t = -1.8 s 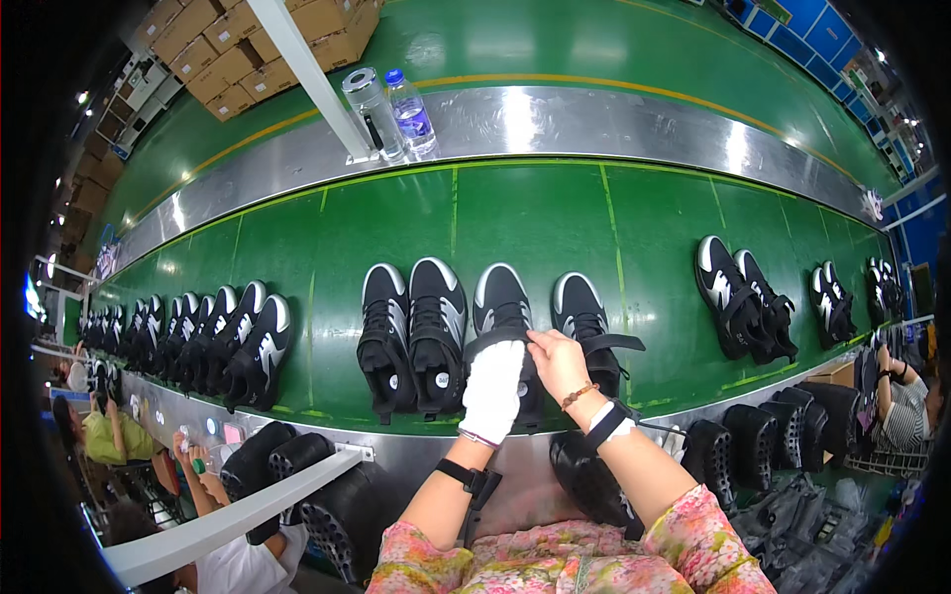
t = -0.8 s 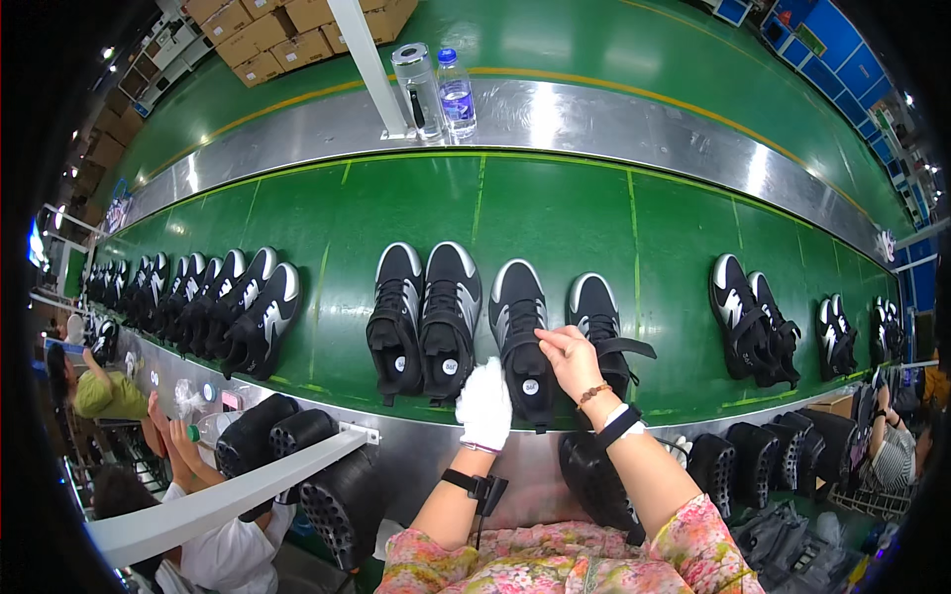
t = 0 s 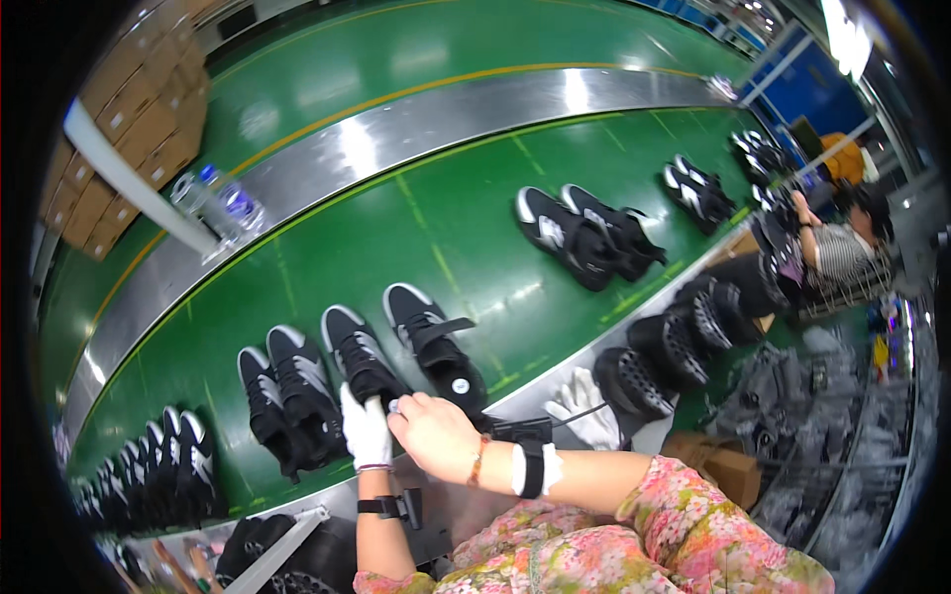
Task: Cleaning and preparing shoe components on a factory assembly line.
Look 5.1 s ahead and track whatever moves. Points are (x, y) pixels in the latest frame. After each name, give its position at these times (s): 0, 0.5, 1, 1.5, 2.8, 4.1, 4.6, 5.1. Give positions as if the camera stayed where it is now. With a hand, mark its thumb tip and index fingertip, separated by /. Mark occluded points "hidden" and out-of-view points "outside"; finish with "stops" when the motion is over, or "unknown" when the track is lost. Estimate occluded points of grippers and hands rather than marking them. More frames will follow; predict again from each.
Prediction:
black and silver strap sneaker: (432, 346) (432, 346) (432, 346) (424, 343) (417, 346) (424, 355) (415, 357) (397, 340)
black perforated shoe insert: (633, 383) (642, 379) (636, 375) (473, 399) hidden hidden hidden hidden
left hand: (374, 397)/(347, 385) (475, 436)/(444, 417) (489, 422)/(468, 406) (448, 347)/(435, 349) (440, 379)/(399, 354) (427, 390)/(415, 373) (412, 388)/(405, 368) (455, 374)/(444, 354)
right hand: (406, 434)/(405, 425) (652, 412)/(675, 379) (644, 420)/(662, 383) (491, 411)/(512, 393) (440, 368)/(421, 351) (458, 349)/(456, 344) (488, 331)/(488, 331) (608, 265)/(620, 228)

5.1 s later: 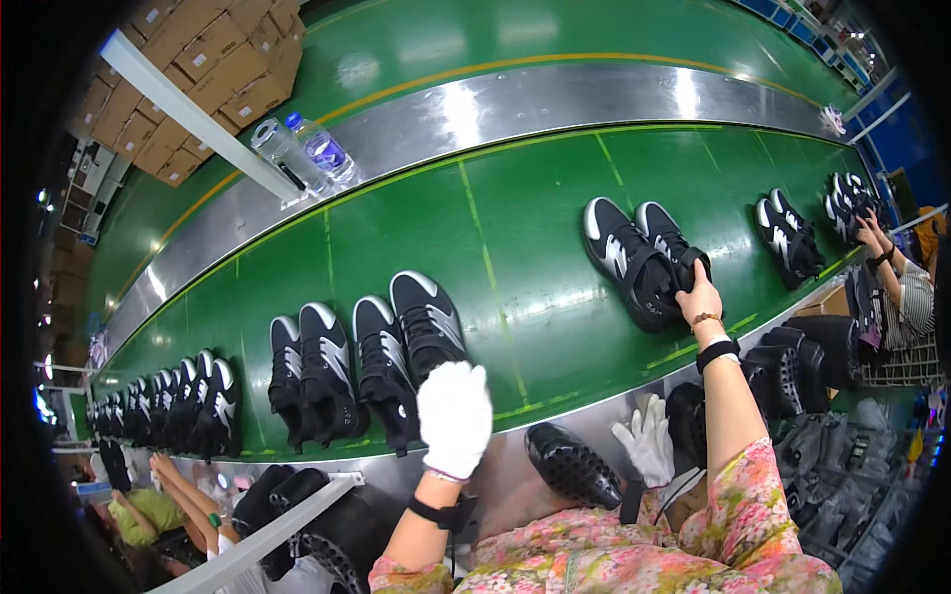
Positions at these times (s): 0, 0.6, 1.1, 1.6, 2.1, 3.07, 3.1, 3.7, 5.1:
black and silver strap sneaker: (431, 342) (416, 354) stops
black and silver strap sneaker: (627, 263) (627, 263) (528, 319) (518, 313) (499, 312) (490, 316) stops
black and silver strap sneaker: (673, 252) (585, 297) (572, 299) stops
black perforated shoe insert: (575, 465) (575, 465) (573, 460) (591, 418) hidden hidden hidden hidden hidden
left hand: (485, 389)/(478, 367) (529, 391)/(508, 373) (557, 360)/(508, 335) (529, 337)/(523, 312) (524, 333)/(514, 322) (516, 365)/(481, 337) (515, 364)/(474, 336) (500, 347)/(475, 326) (495, 342)/(491, 316)
right hand: (681, 294)/(703, 255) (600, 357)/(597, 337) (595, 503)/(612, 459) (606, 444)/(632, 421) (525, 364)/(547, 345) (539, 343)/(542, 326) (536, 345)/(540, 327) (519, 336)/(527, 321) (523, 343)/(527, 325)

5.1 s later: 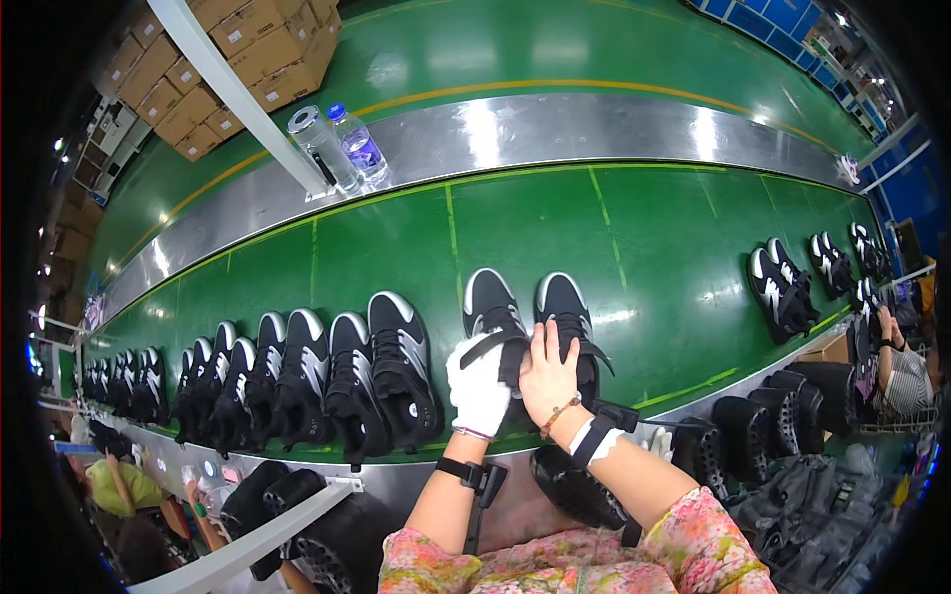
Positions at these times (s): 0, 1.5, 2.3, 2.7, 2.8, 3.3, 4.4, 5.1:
black and silver strap sneaker: (496, 342) (491, 358) (479, 362) (483, 364) (471, 362) stops
black and silver strap sneaker: (566, 336) (566, 336) (566, 336) (566, 336) (566, 336) (518, 338) (518, 349) (513, 349)
black perforated shoe insert: hidden hidden (723, 452) (702, 450) (708, 456) (590, 437) hidden hidden
left hand: (504, 363)/(504, 336) (471, 411)/(460, 383) (457, 388)/(429, 356) (456, 387)/(435, 352) (473, 388)/(464, 360) (535, 360)/(534, 349) (546, 388)/(502, 355) (534, 388)/(494, 354)
right hand: (532, 366)/(538, 349) (524, 387)/(512, 363) (673, 465)/(681, 458) (694, 491)/(726, 467) (706, 497)/(733, 473) (610, 462)/(627, 447) (556, 382)/(566, 368) (542, 376)/(542, 371)

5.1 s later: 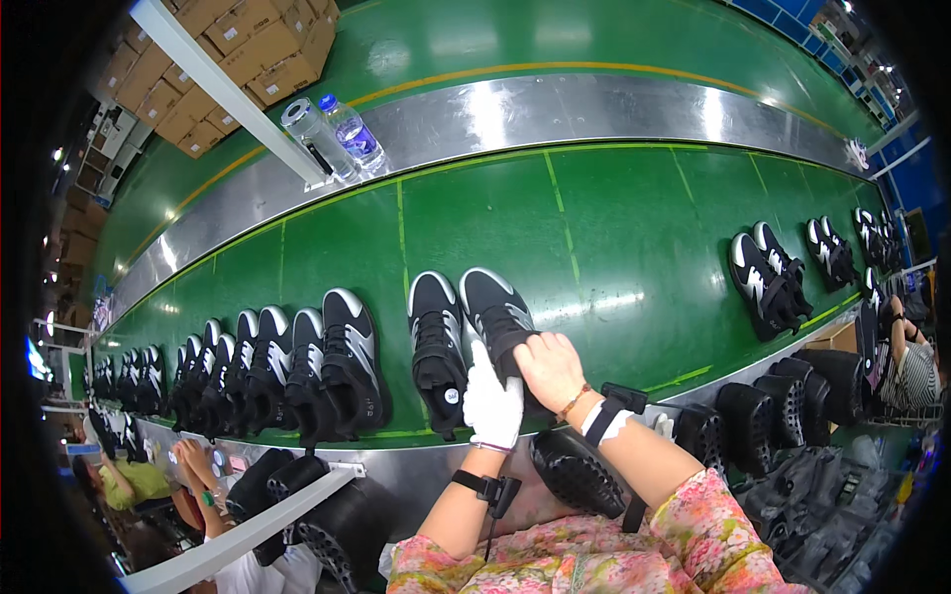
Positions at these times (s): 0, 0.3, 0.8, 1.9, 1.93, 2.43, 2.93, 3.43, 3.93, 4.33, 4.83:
black and silver strap sneaker: (502, 334) (509, 337) (507, 344) (454, 338) stops
black and silver strap sneaker: (755, 285) (755, 285) (755, 285) (735, 288) (733, 287) (718, 280) (584, 319) (586, 326) (570, 318) (575, 330) (577, 347)
black and silver strap sneaker: (780, 272) (780, 272) (780, 272) (765, 276) (763, 275) (751, 283) (636, 310) (636, 322) (618, 326) stops
left hand: (517, 377)/(476, 341) (513, 376)/(486, 341) (498, 376)/(493, 363) (475, 384)/(469, 361) (481, 384)/(475, 364) (525, 377)/(527, 359) (575, 371)/(561, 354) (572, 380)/(566, 360) (571, 350)/(573, 318) (574, 334)/(571, 328) (560, 394)/(545, 365)
right hand: (524, 364)/(523, 359) (536, 373)/(534, 357) (541, 341)/(543, 335) (762, 292)/(766, 285) (762, 298)/(764, 288) (731, 297)/(735, 273) (608, 349)/(616, 333) (629, 383)/(628, 378) (587, 342)/(586, 331) (594, 336)/(588, 328) (623, 449)/(623, 416)

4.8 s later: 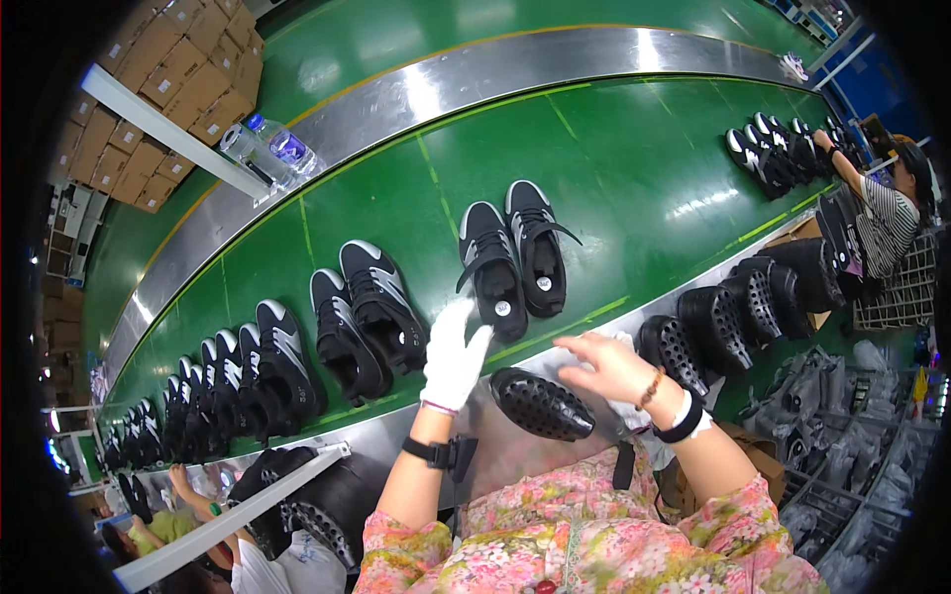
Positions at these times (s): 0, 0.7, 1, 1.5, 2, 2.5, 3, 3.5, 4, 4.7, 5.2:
short stack of black perforated shoe inserts: (542, 404) (469, 425) (414, 459) (424, 467) (428, 459) stops
stack of black perforated shoe inserts: (670, 353) (670, 353) (670, 353) (670, 347) (697, 355) stops
tall stack of black perforated shoe inserts: (804, 273) (804, 273) (804, 273) (804, 273) (804, 273) (811, 275) (822, 275) (864, 321) (735, 407) (648, 384) (638, 398)
left hand: (490, 332)/(470, 306) (465, 420)/(424, 398) (404, 446)/(366, 430) (397, 438)/(364, 419) (639, 384)/(618, 352) (642, 370)/(630, 350) (653, 369)/(632, 353) (655, 367)/(630, 352) (629, 423)/(632, 401) (610, 433)/(609, 412) (438, 533)/(416, 536)
right hand: (562, 376)/(558, 341) (472, 459)/(490, 409) (482, 440)/(486, 415) (667, 382)/(681, 354) (739, 379)/(761, 359) (796, 301)/(832, 285) (805, 297)/(824, 284) (830, 367)/(845, 331) (710, 442)/(718, 402) (645, 393)/(680, 361) (657, 429)/(657, 414)

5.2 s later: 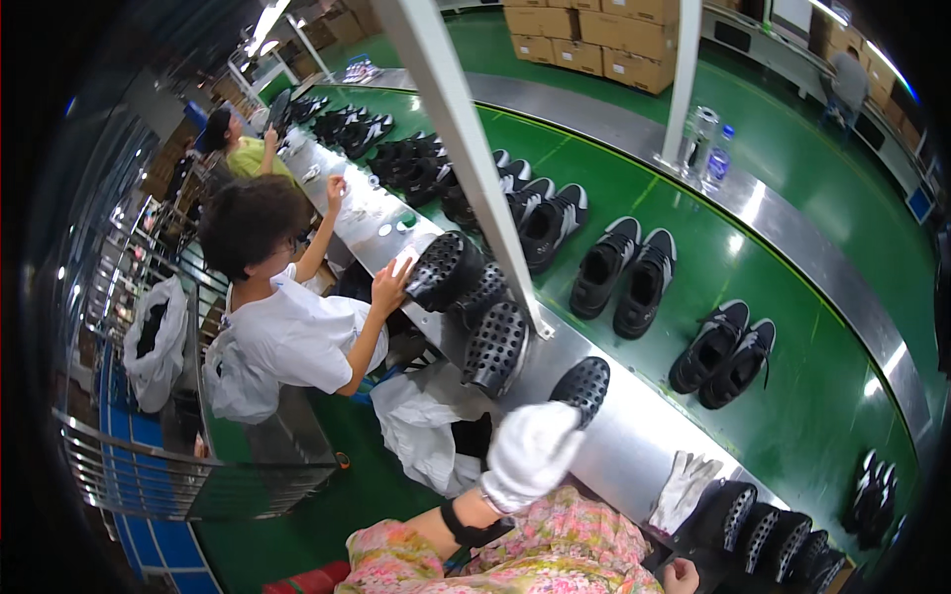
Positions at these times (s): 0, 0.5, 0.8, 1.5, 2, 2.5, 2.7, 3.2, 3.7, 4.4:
short stack of black perforated shoe inserts: (580, 391) (580, 391) (580, 391) (580, 391) (580, 391) (580, 391) (580, 391) (580, 391) (545, 388) (543, 378)
stack of black perforated shoe inserts: (441, 269) (441, 269) (441, 269) (413, 270) (399, 267) (479, 376) (612, 451) (623, 453) stops
left hand: (571, 434)/(570, 416) (436, 368)/(400, 345) (456, 323)/(387, 283) (422, 299)/(390, 271) (401, 299)/(382, 282) (482, 426)/(447, 360) (593, 494)/(568, 438) (570, 479)/(545, 447) (472, 408)/(458, 389) (645, 422)/(647, 387)
right hand: (667, 563)/(675, 556) (675, 492)/(676, 485) (667, 476)/(669, 469) (663, 479)/(664, 471) (651, 477)/(649, 471) (647, 467)/(659, 436) (658, 457)/(666, 426) (638, 442)/(669, 419) (549, 403)/(577, 386) (683, 447)/(693, 435)

